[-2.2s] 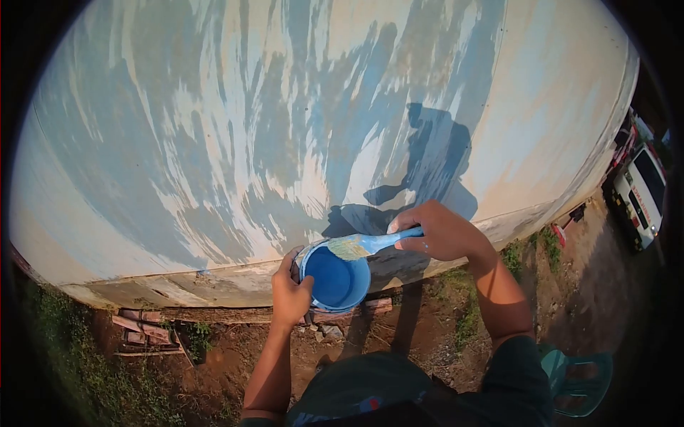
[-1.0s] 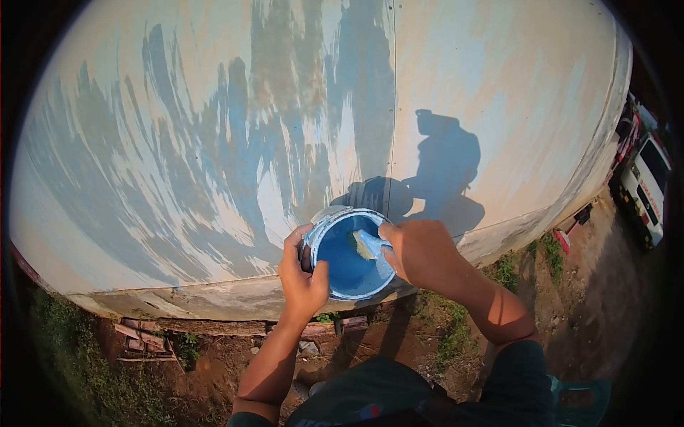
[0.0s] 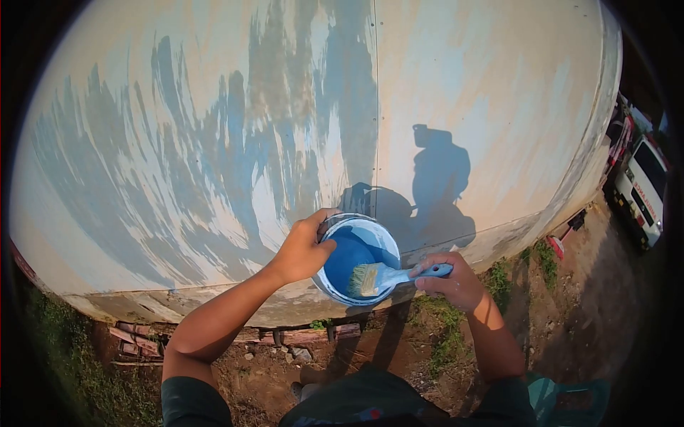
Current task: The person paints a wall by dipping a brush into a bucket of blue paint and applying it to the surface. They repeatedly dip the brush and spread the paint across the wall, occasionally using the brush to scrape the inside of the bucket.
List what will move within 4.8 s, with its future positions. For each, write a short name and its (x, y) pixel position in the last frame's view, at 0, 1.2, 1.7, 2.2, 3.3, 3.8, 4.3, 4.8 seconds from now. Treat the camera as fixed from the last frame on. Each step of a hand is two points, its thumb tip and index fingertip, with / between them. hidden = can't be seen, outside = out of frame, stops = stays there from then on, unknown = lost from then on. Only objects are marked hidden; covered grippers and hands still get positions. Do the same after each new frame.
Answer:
blue paint bucket: (356, 258) (425, 153) (463, 109) (443, 135) (413, 145) (414, 160) (381, 185) (369, 188)
blue-handled paintbrush: (393, 276) (494, 114) outside (439, 0) (408, 43) outside outside (415, 80)
left hand: (330, 243)/(340, 218) (385, 118)/(392, 98) (435, 75)/(418, 60) (414, 101)/(390, 85) (371, 115)/(359, 96) (370, 131)/(361, 109) (337, 167)/(331, 141) (326, 168)/(320, 147)
right hand: (417, 282)/(413, 278) (516, 139)/(510, 117) outside (448, 17)/(448, 10) (419, 54)/(413, 48) (408, 9)/(409, 2) outside (426, 89)/(417, 80)

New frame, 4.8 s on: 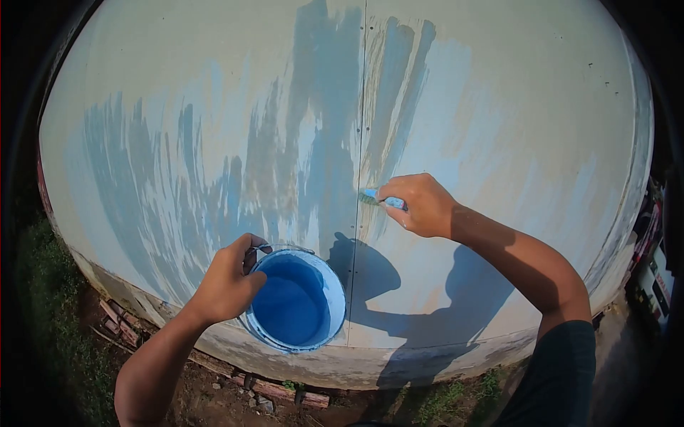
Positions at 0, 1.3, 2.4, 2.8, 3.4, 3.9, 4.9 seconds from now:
blue paint bucket: (294, 300) (282, 315) (316, 328) (347, 336) (383, 334) (394, 336) (367, 355)
blue-handled paintbrush: (381, 199) (355, 282) (394, 267) (381, 339) (407, 341) (429, 316) (407, 348)
left hand: (258, 275)/(263, 255) (250, 301)/(254, 282) (281, 327)/(276, 308) (318, 334)/(314, 312) (353, 335)/(352, 312) (368, 334)/(361, 315) (343, 359)/(335, 344)
right hand: (390, 209)/(383, 199) (358, 300)/(353, 296) (403, 267)/(402, 258) (406, 346)/(387, 347) (426, 344)/(412, 346) (440, 310)/(440, 307) (425, 342)/(423, 340)

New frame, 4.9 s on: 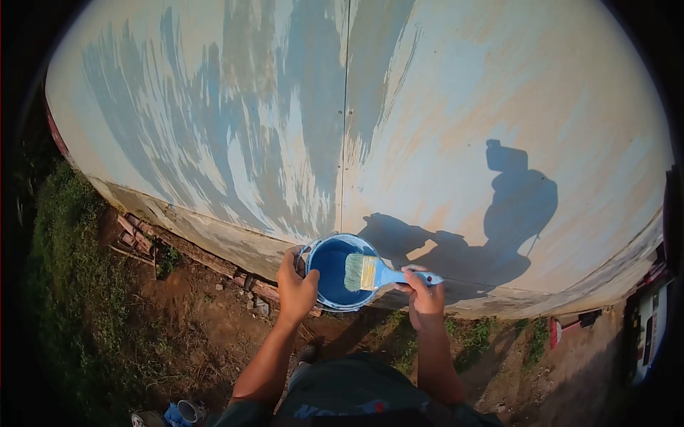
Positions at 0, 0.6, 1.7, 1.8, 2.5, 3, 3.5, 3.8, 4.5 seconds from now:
blue paint bucket: (341, 272) (313, 267) (344, 268) (343, 269) (336, 277) (345, 265) (331, 276) (335, 282) (328, 274)
blue-handled paintbrush: (388, 274) (353, 283) (437, 267) (441, 268) (442, 260) (436, 259) (435, 256) (434, 281) (414, 254)
left hand: (312, 272)/(307, 252) (291, 262)/(290, 245) (318, 263)/(320, 244) (316, 263)/(318, 243) (311, 271)/(313, 252) (319, 258)/(320, 241) (309, 268)/(309, 252) (312, 274)/(312, 257) (307, 268)/(306, 252)
right hand: (411, 274)/(409, 270) (371, 287)/(369, 282) (442, 277)/(443, 276) (446, 277)/(446, 276) (444, 265)/(443, 264) (438, 260)/(436, 259) (438, 265)/(437, 262) (438, 284)/(437, 283) (413, 256)/(414, 255)

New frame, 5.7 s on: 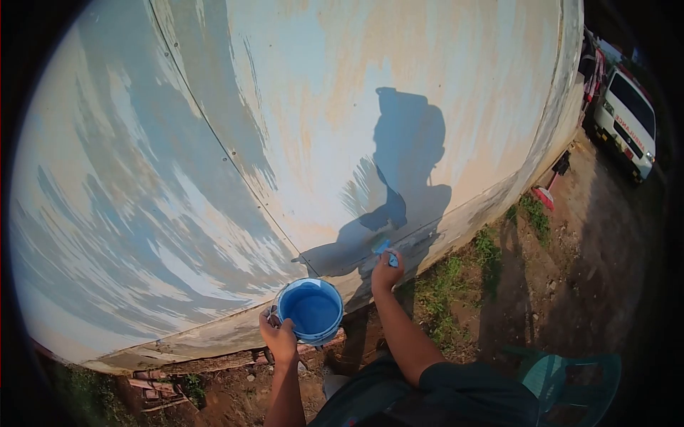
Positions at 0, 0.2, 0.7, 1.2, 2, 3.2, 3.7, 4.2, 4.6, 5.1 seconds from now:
blue paint bucket: (310, 311) (300, 314) (272, 321) (261, 318) (254, 322) (260, 324) (255, 324) (217, 321) (211, 322) (227, 332)
blue-handled paintbrush: (385, 251) (329, 230) (361, 268) (293, 245) (313, 253) (305, 251) (319, 274) (202, 289) (208, 311) (231, 316)
left hand: (288, 322)/(277, 311) (281, 324)/(269, 312) (251, 329)/(241, 315) (242, 323)/(235, 308) (234, 327)/(228, 311) (241, 331)/(234, 313) (235, 330)/(228, 314) (200, 329)/(190, 310) (199, 341)/(182, 325) (218, 354)/(195, 341)
right hand: (386, 250)/(385, 249) (338, 238)/(338, 236) (359, 263)/(358, 263) (301, 259)/(300, 255) (320, 264)/(322, 260) (315, 267)/(316, 260) (325, 279)/(325, 276) (207, 279)/(207, 274) (208, 315)/(206, 308) (231, 327)/(228, 320)

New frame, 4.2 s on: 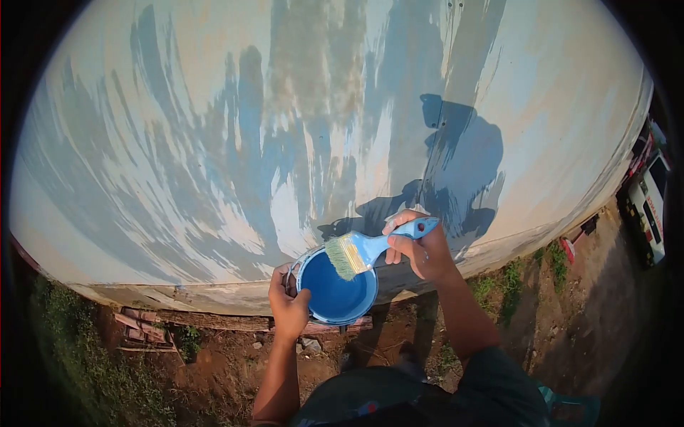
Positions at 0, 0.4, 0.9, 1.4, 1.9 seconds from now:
blue paint bucket: (337, 285) (346, 286) (383, 299) (398, 304) (395, 322)
blue-handled paintbrush: (376, 246) (370, 273) (396, 281) (426, 283) (431, 305)
left hand: (306, 291)/(300, 267) (322, 307)/(302, 284) (364, 324)/(340, 306) (372, 334)/(349, 317) (368, 346)/(346, 329)
right hand: (394, 236)/(390, 230) (371, 277)/(367, 268) (395, 293)/(390, 286) (436, 287)/(434, 284) (447, 308)/(435, 303)

